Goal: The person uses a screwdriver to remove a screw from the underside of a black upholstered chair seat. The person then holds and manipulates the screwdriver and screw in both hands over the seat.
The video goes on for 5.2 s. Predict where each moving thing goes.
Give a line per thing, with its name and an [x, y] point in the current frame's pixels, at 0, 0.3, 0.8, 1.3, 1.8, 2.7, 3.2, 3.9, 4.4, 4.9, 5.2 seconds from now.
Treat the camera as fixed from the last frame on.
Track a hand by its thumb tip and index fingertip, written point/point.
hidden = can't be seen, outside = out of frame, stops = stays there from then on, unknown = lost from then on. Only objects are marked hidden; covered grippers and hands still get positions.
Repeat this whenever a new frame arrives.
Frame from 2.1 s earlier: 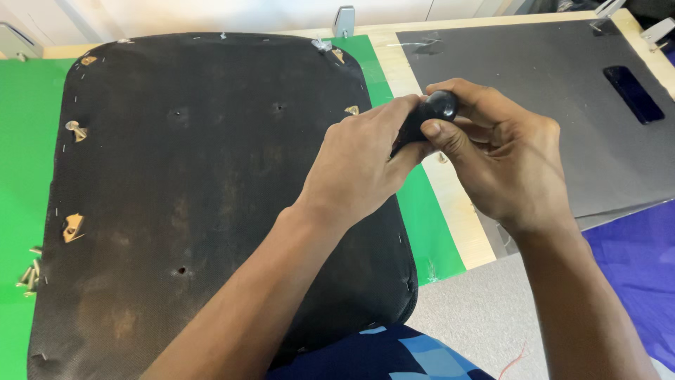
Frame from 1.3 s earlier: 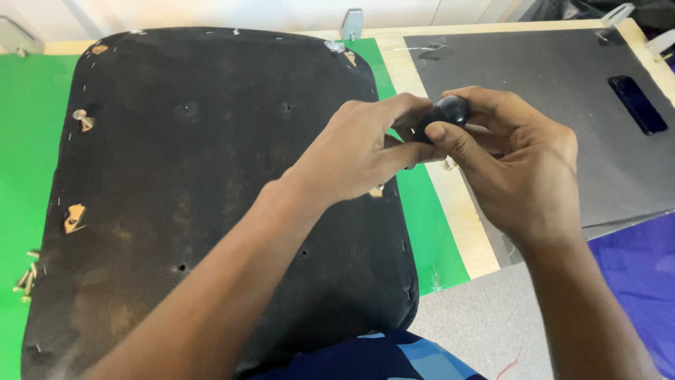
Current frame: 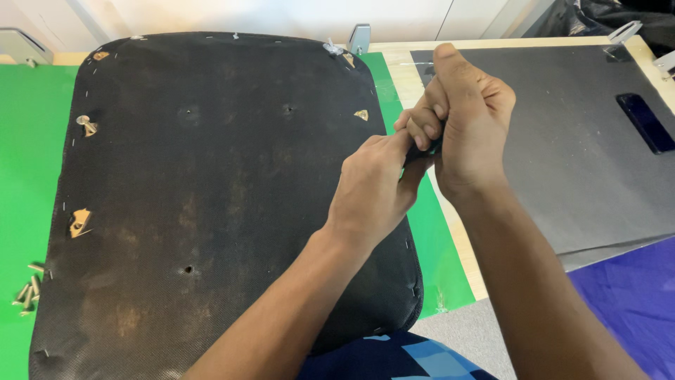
black-handled screwdriver: [422, 150] [413, 155] [428, 152] [408, 162] [414, 176] [404, 159] [416, 154] [418, 155] [412, 155] [428, 151] [436, 152]
left hand: [436, 158]/[422, 148] [422, 166]/[416, 149] [435, 168]/[426, 152] [428, 178]/[412, 167] [397, 198]/[376, 146] [389, 248]/[345, 159] [393, 244]/[341, 163] [399, 237]/[365, 163] stops
right hand: [452, 48]/[453, 119] [459, 45]/[449, 117] [468, 43]/[467, 109] [429, 82]/[450, 142] [427, 96]/[448, 154] [462, 41]/[437, 117] [474, 37]/[466, 104] [459, 64]/[471, 111] [498, 50]/[446, 107] [504, 35]/[471, 94] [493, 53]/[477, 98]

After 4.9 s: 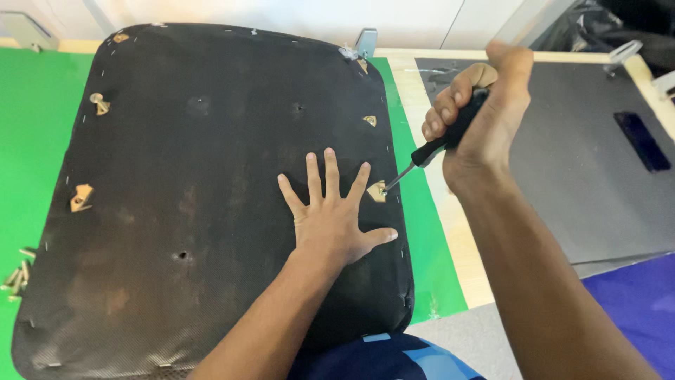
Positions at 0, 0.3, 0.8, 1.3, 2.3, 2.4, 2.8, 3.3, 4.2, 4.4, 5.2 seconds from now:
black-handled screwdriver: [427, 152] [435, 153] [434, 167] [418, 143] [439, 145] [440, 145] [446, 149] [439, 153] [437, 150] [432, 157] [444, 160]
left hand: [395, 240]/[365, 168] [397, 238]/[365, 164] [397, 240]/[365, 170] [397, 237]/[366, 163] [440, 163]/[434, 133] [445, 164]/[427, 135] [452, 167]/[443, 122] [450, 168]/[431, 142] [450, 170]/[424, 136] [450, 181]/[442, 132] [438, 185]/[444, 151]
right hand: [506, 41]/[472, 98] [495, 58]/[477, 101] [497, 100]/[495, 142] [434, 61]/[427, 87] [449, 120]/[459, 94] [453, 118]/[459, 89] [472, 125]/[445, 93] [450, 136]/[458, 117] [454, 145]/[463, 108] [452, 156]/[464, 109] [474, 162]/[496, 122]

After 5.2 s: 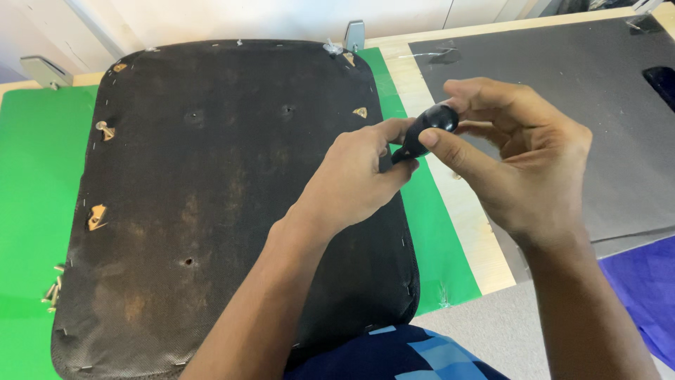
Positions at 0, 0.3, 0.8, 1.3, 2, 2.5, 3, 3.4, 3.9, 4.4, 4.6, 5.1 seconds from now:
black-handled screwdriver: [413, 141] [411, 136] [416, 139] [425, 142] [408, 139] [401, 148] [399, 148] [398, 151] [397, 150] [399, 149] stops
left hand: [414, 167]/[420, 134] [419, 156]/[408, 127] [414, 163]/[421, 127] [423, 159]/[418, 133] [423, 164]/[395, 130] [409, 163]/[407, 131] [406, 166]/[409, 135] [414, 162]/[409, 118] [416, 161]/[411, 124] [421, 160]/[414, 123] [420, 161]/[415, 123] [413, 167]/[409, 146]
right hand: [435, 138]/[453, 95] [437, 134]/[450, 88] [432, 133]/[442, 92] [451, 139]/[445, 95] [424, 127]/[433, 99] [418, 142]/[430, 101] [422, 154]/[433, 114] [415, 147]/[431, 111] [412, 146]/[426, 109] [416, 140]/[430, 106] [417, 143]/[429, 106] [416, 148]/[421, 109]

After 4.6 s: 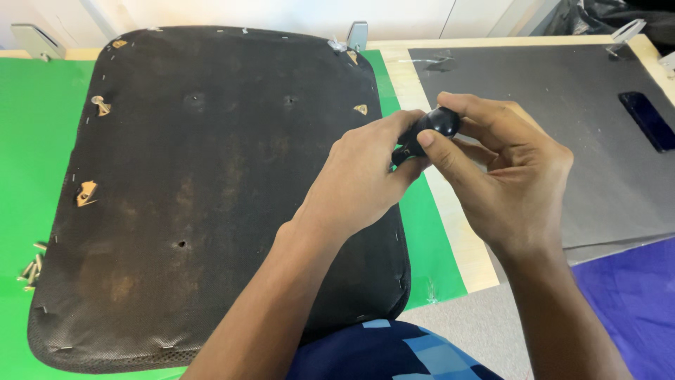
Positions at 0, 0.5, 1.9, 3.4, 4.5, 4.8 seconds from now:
left hand: [428, 158]/[425, 121] [419, 164]/[416, 144] [422, 168]/[418, 147] [418, 163]/[409, 150] [421, 161]/[415, 113] [421, 160]/[419, 126]
right hand: [429, 139]/[443, 103] [428, 144]/[435, 106] [432, 153]/[430, 110] [427, 151]/[435, 108] [422, 142]/[442, 105] [430, 142]/[444, 109]

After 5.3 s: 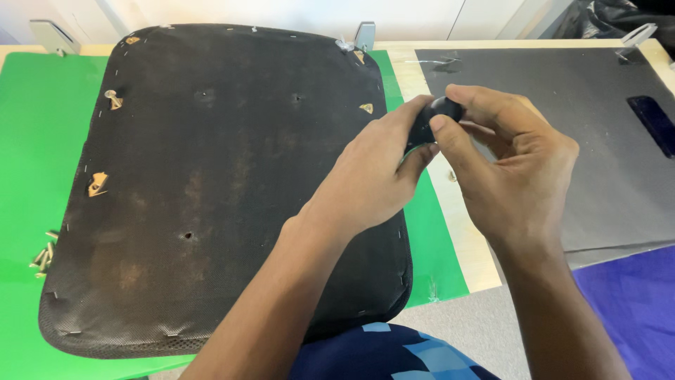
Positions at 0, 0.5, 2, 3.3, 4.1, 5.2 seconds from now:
left hand: [439, 145]/[430, 96] [439, 150]/[429, 103] [433, 143]/[428, 97] [430, 144]/[431, 96] [431, 147]/[424, 101] [427, 155]/[415, 131]
right hand: [443, 126]/[452, 100] [439, 121]/[450, 94] [427, 130]/[450, 100] [430, 131]/[444, 97] [432, 128]/[455, 87] [432, 135]/[463, 87]

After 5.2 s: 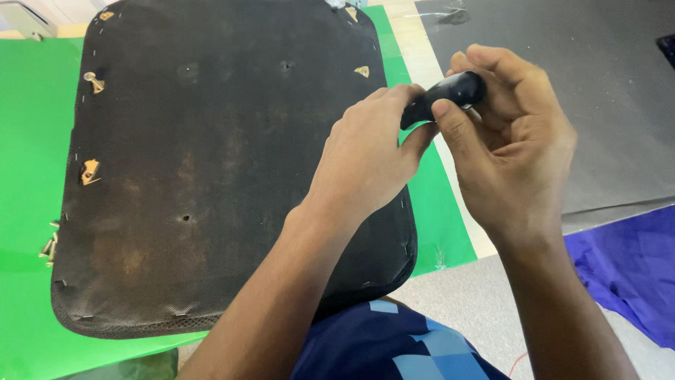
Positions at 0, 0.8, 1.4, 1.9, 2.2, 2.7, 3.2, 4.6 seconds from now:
black-handled screwdriver: [422, 109] [420, 102] [420, 103] [415, 102] [417, 97] [419, 92] [417, 93] [423, 85]
left hand: [434, 124]/[421, 98] [431, 120]/[420, 78] [433, 120]/[423, 89] [429, 119]/[419, 95] [426, 121]/[419, 105] [440, 111]/[432, 75] [428, 112]/[421, 93] [441, 106]/[432, 55]
right hand: [440, 102]/[475, 43] [454, 89]/[456, 37] [439, 95]/[473, 44] [429, 91]/[445, 52] [437, 89]/[445, 39] [448, 94]/[454, 49] [436, 80]/[443, 23] [436, 86]/[441, 37]

